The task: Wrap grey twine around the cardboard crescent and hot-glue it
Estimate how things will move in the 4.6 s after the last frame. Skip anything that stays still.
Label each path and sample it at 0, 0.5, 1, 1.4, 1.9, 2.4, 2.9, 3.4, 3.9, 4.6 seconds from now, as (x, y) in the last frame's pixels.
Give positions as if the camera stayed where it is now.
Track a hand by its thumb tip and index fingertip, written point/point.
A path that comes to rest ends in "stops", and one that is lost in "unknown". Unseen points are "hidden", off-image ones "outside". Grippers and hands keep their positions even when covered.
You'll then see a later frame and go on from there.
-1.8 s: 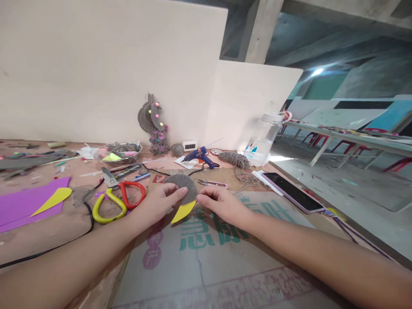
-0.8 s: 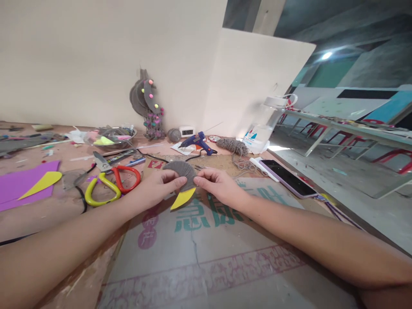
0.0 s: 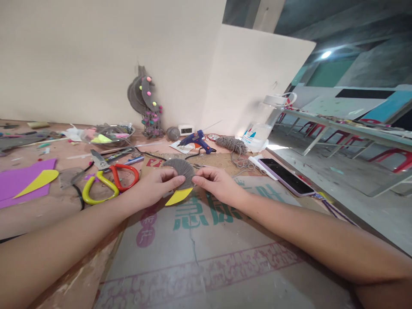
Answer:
small pink cutter: (200, 167) (200, 167) hidden hidden hidden hidden hidden hidden (203, 167) (204, 156)
left hand: (185, 178)/(171, 188) (182, 172)/(173, 184) (182, 172)/(173, 185) (183, 173)/(173, 186) (184, 174)/(173, 187) (185, 176)/(173, 188) (183, 180)/(185, 180) (175, 165)/(181, 178) (182, 170)/(181, 180) (182, 174)/(181, 178)
right hand: (193, 178)/(196, 185) (193, 179)/(194, 182) (197, 171)/(195, 171) (191, 183)/(195, 184) (193, 179)/(194, 185) (195, 176)/(195, 180) (195, 181)/(185, 176) (196, 181)/(184, 176) (208, 168)/(204, 165) (212, 160)/(203, 152)

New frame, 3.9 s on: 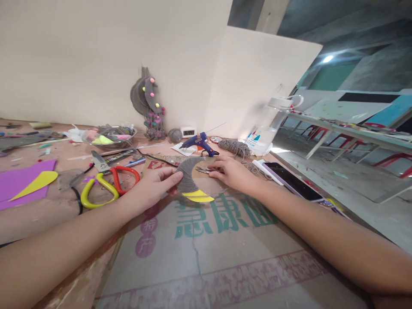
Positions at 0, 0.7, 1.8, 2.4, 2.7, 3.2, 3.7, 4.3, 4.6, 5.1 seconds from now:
small pink cutter: (206, 171) (208, 160) (197, 186) (197, 186) (195, 187) (195, 189) (206, 177) (208, 168) stops
right hand: (211, 172)/(207, 168) (216, 164)/(207, 155) (201, 190)/(198, 183) (202, 189)/(198, 180) (199, 192)/(195, 184) (198, 193)/(195, 185) (204, 181)/(199, 172) (208, 176)/(203, 171) (204, 183)/(200, 181) (211, 166)/(210, 176)

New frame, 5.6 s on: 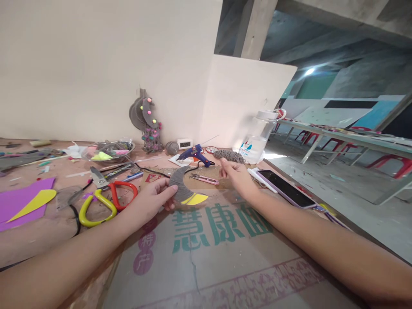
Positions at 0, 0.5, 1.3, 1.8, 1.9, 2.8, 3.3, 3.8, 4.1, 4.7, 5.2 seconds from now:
yellow crescent wrapped in grey twine: (181, 186) (180, 184) (176, 182) (174, 179) stops
blue hot glue gun: (194, 153) (194, 153) (195, 152) (217, 141) (220, 149) (208, 196) (207, 197) (207, 197) (207, 197) stops
left hand: (179, 186)/(178, 192) (178, 186)/(178, 190) (176, 187)/(174, 192) (173, 181)/(172, 187) (173, 180)/(171, 186) (174, 183)/(171, 181) stops
right hand: (220, 162)/(221, 174) (213, 175)/(206, 165) (196, 158)/(198, 156) (212, 152)/(210, 153) (213, 161)/(211, 161) (203, 204)/(207, 199) (201, 205)/(207, 199) (202, 205)/(209, 202) (202, 205)/(209, 202) (203, 204)/(211, 201) (205, 202)/(208, 197)

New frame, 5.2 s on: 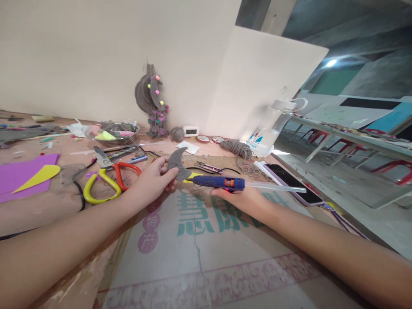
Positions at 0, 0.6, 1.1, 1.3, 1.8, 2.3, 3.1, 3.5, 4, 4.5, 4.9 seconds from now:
yellow crescent wrapped in grey twine: (178, 166) (179, 165) (179, 165) (179, 165) (180, 165) (181, 165) (182, 166) (179, 166) (183, 171) (183, 167) (186, 170)
blue hot glue gun: (218, 183) (221, 180) (222, 178) (222, 177) (222, 176) (242, 151) (202, 139) (206, 140) stops
left hand: (182, 169)/(179, 167) (183, 169)/(180, 167) (183, 169)/(180, 167) (184, 168)/(180, 166) (183, 169)/(181, 167) (183, 169)/(180, 168) (182, 168)/(181, 168) (181, 166)/(176, 152) (183, 169)/(185, 172) (181, 181)/(186, 174) (190, 189)/(186, 179)
right hand: (212, 190)/(215, 186) (214, 187)/(216, 184) (215, 184)/(215, 180) (216, 184)/(216, 182) (217, 184)/(217, 182) (234, 156)/(231, 171) (202, 143)/(205, 144) (218, 148)/(217, 148) (202, 189)/(201, 189) (208, 183)/(202, 178) (207, 187)/(204, 187)

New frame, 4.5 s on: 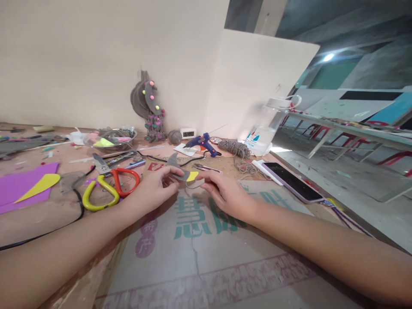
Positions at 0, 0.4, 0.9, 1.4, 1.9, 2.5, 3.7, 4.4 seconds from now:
yellow crescent wrapped in grey twine: (180, 170) (182, 173) (184, 175) (187, 178) (187, 180) (184, 175) (185, 175) (187, 180)
left hand: (178, 184)/(183, 177) (187, 192)/(183, 182) (189, 193)/(182, 185) (185, 186)/(185, 187) (183, 183)/(186, 185) (188, 188)/(183, 178) (183, 192)/(185, 182) (183, 178)/(185, 172)
right hand: (204, 185)/(198, 180) (202, 189)/(201, 189) (204, 184)/(202, 186) (203, 187)/(200, 189) (203, 188)/(202, 191) (202, 192)/(205, 181) (204, 191)/(205, 192) (204, 196)/(201, 195)

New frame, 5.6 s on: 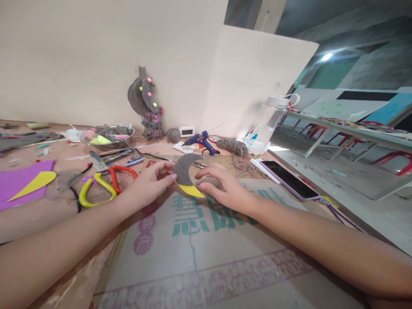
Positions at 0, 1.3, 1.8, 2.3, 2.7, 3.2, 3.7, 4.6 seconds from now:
yellow crescent wrapped in grey twine: (183, 173) (181, 170) (181, 171) (177, 166) stops
blue hot glue gun: (201, 140) (201, 140) (199, 140) (227, 140) (228, 167) (221, 175) (218, 176) (218, 178)
left hand: (182, 175)/(182, 170) (175, 172)/(176, 170) (175, 172)/(176, 170) (174, 169)/(174, 167) stops
right hand: (200, 184)/(196, 179) (219, 157)/(219, 148) (202, 148)/(204, 140) (221, 148)/(218, 151) (220, 175)/(221, 182) (217, 182)/(213, 177) (214, 183)/(212, 177) (213, 185)/(214, 182)

